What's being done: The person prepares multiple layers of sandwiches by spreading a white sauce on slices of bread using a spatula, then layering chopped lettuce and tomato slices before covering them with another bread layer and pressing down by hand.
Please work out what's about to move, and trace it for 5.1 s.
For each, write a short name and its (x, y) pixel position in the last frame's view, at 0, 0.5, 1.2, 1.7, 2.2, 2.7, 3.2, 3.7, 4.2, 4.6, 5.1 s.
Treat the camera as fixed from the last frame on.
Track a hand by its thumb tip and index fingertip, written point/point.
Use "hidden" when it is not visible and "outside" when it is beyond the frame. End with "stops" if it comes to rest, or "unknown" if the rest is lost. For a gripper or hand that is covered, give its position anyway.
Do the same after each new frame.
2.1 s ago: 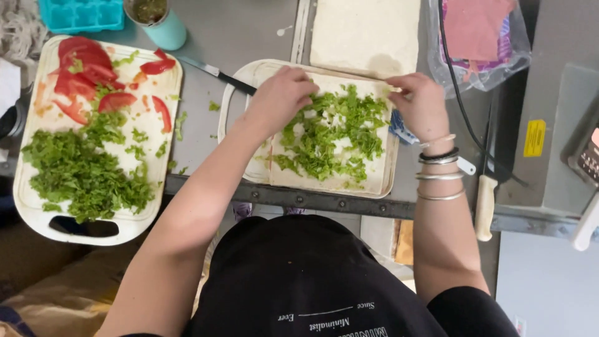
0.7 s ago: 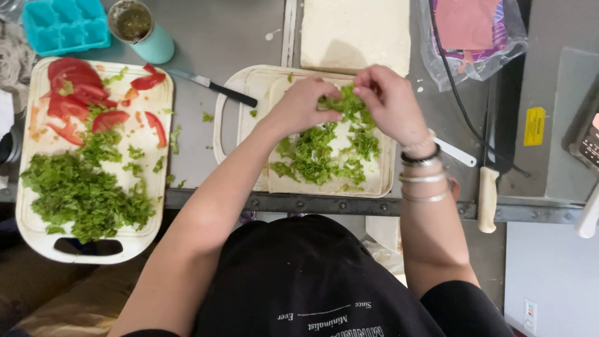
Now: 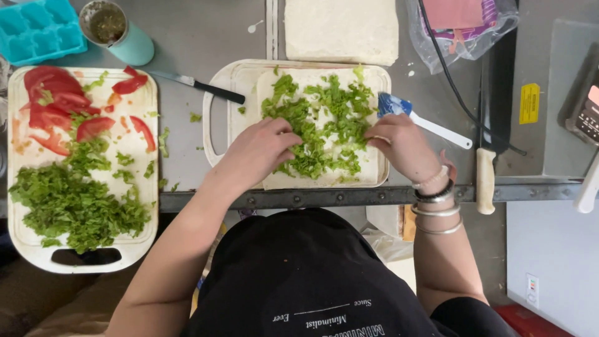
chopped lettuce: (319, 126) (319, 116) (313, 135) (311, 128) (307, 129) (318, 124) (317, 124) (317, 129) (317, 129) (319, 118) (319, 121)
left hand: (291, 158)/(294, 147) (295, 161)/(299, 152) (309, 75)/(301, 94) (244, 133)/(244, 119) (253, 149)/(253, 145) (291, 161)/(297, 152) (275, 175)/(278, 174) (243, 161)/(244, 150) (253, 117)/(250, 114) (332, 172)/(339, 159) (340, 178)/(341, 175)
right hand: (368, 143)/(365, 136) (317, 161)/(316, 149) (335, 102)/(332, 100) (320, 81)/(313, 64) (344, 118)/(347, 96) (343, 168)/(341, 158) (347, 161)/(342, 156) (385, 168)/(392, 154) (386, 176)/(394, 165) (348, 169)/(346, 156) (385, 169)/(365, 153)

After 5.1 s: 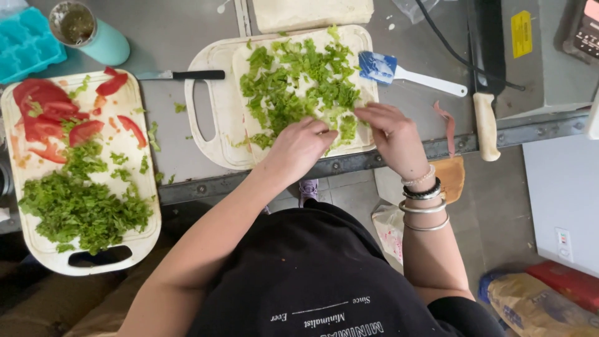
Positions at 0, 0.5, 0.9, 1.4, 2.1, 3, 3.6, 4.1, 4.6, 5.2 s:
left hand: (331, 144)/(333, 141) (329, 122)/(331, 112) (336, 151)/(338, 149) (319, 125)/(322, 107) (277, 55)/(271, 36) (248, 83)/(241, 75) (244, 69)/(248, 69) (252, 103)/(253, 95) (290, 73)/(290, 75) (259, 127)/(258, 130)
right hand: (374, 126)/(350, 111) (365, 115)/(358, 100) (358, 117)/(354, 101) (365, 133)/(362, 118) (361, 100)/(359, 88) (287, 66)/(278, 59) (330, 52)/(326, 36) (338, 76)/(340, 66) (329, 93)/(324, 84) (312, 108)/(311, 105)

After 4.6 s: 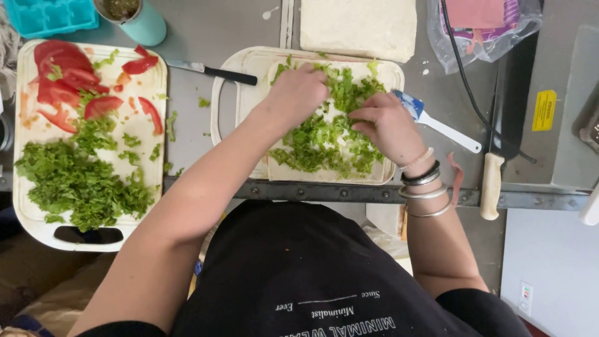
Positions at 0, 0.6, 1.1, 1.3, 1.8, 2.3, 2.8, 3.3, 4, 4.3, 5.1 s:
tomato half slice: (103, 107) (103, 107) (103, 107) (103, 107) (103, 107) (103, 107) (112, 116) (293, 66) (301, 78) (298, 79) (289, 80)
torn tomato slice: hidden hidden hidden hidden hidden hidden hidden hidden (81, 97) (64, 109) (157, 131)
left hand: (318, 96)/(318, 98) (278, 143)/(277, 145) (291, 169)/(287, 172) (290, 167)/(283, 169) (223, 187)/(232, 160) (38, 163)/(30, 152) (52, 120)/(53, 117) (73, 103)/(72, 86) (76, 110)/(74, 96) (71, 114)/(63, 107) (176, 128)/(170, 121)
right hand: (354, 126)/(351, 116) (334, 136)/(334, 133) (324, 174)/(323, 171) (336, 166)/(335, 157) (350, 140)/(340, 126) (132, 113)/(116, 106) (114, 120)/(109, 114) (300, 70)/(304, 70) (296, 67)/(298, 64) (244, 70)/(239, 62) (188, 148)/(170, 113)

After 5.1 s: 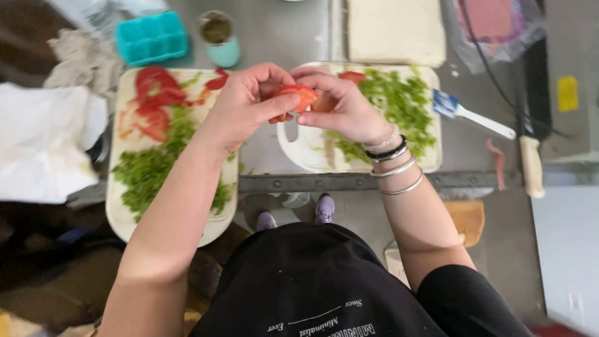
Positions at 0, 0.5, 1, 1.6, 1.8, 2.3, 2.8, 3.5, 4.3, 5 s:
orange-red tomato half slice: (303, 97) (432, 69) (408, 73) stops
torn tomato slice: (288, 99) (401, 57) (381, 71) (386, 106) (403, 102) (377, 108) stops
curved tomato strips: hidden hidden hidden hidden hidden hidden hidden (165, 94) (288, 77) (445, 98)
small tomato strip: hidden hidden hidden hidden hidden hidden hidden (156, 101) (275, 112) (360, 145)
left hand: (300, 98)/(294, 94) (408, 56)/(400, 58) (385, 69)/(383, 71) (389, 102)/(389, 91) (402, 108)/(397, 103) (312, 90)/(308, 68) (148, 142)/(139, 133) (164, 106)/(156, 91) (282, 124)/(282, 103) (370, 154)/(369, 146)
right hand: (299, 120)/(291, 89) (431, 69)/(432, 67) (416, 68)/(409, 56) (449, 100)/(442, 92) (445, 98)/(438, 90) (387, 82)/(383, 73) (199, 96)/(190, 88) (173, 101)/(172, 93) (285, 89)/(288, 79) (437, 102)/(450, 96)

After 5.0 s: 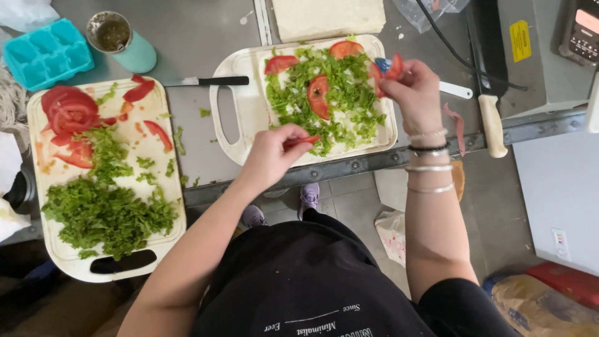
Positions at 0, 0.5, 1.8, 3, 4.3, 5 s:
curved tomato strips: (386, 75) (359, 72) (345, 98) (341, 99) (344, 116) (344, 116)
small tomato strip: (302, 141) (280, 122) hidden (282, 90) hidden (271, 98)
tomato half slice: hidden hidden hidden hidden (81, 161) (93, 152)
left hand: (314, 150)/(312, 141) (287, 125)/(285, 128) (289, 94)/(285, 93) (276, 92)/(276, 84) (54, 153)/(55, 143) (74, 163)/(73, 162)
right hand: (378, 81)/(390, 72) (362, 73)/(363, 70) (337, 104)/(340, 93) (331, 104)/(334, 103) (219, 99)/(209, 85) (98, 128)/(95, 119)

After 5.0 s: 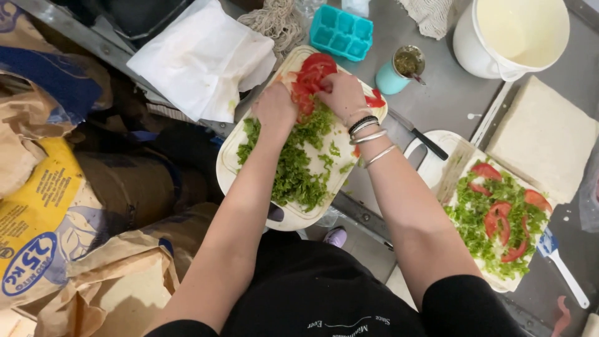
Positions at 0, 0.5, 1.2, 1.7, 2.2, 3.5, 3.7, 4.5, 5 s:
long tomato strips: (316, 88) (337, 87) (526, 183) (577, 257) (572, 266) (454, 209) (462, 212) stops
tomato half slice: (301, 105) hidden hidden (331, 125) stops
left hand: (290, 103)/(284, 100) (309, 96)/(296, 90) (304, 84)/(304, 82) (425, 164)/(432, 144) (534, 263)/(538, 260) (441, 215)/(446, 198) (444, 203)/(450, 184) (317, 81)/(313, 62) (325, 76)/(321, 68)
right hand: (318, 92)/(320, 84) (341, 80)/(344, 74) (533, 167)/(533, 163) (570, 243)/(572, 237) (562, 261)/(595, 247) (460, 214)/(466, 200) (479, 212)/(488, 200) (475, 223)/(487, 211) (479, 233)/(489, 225)

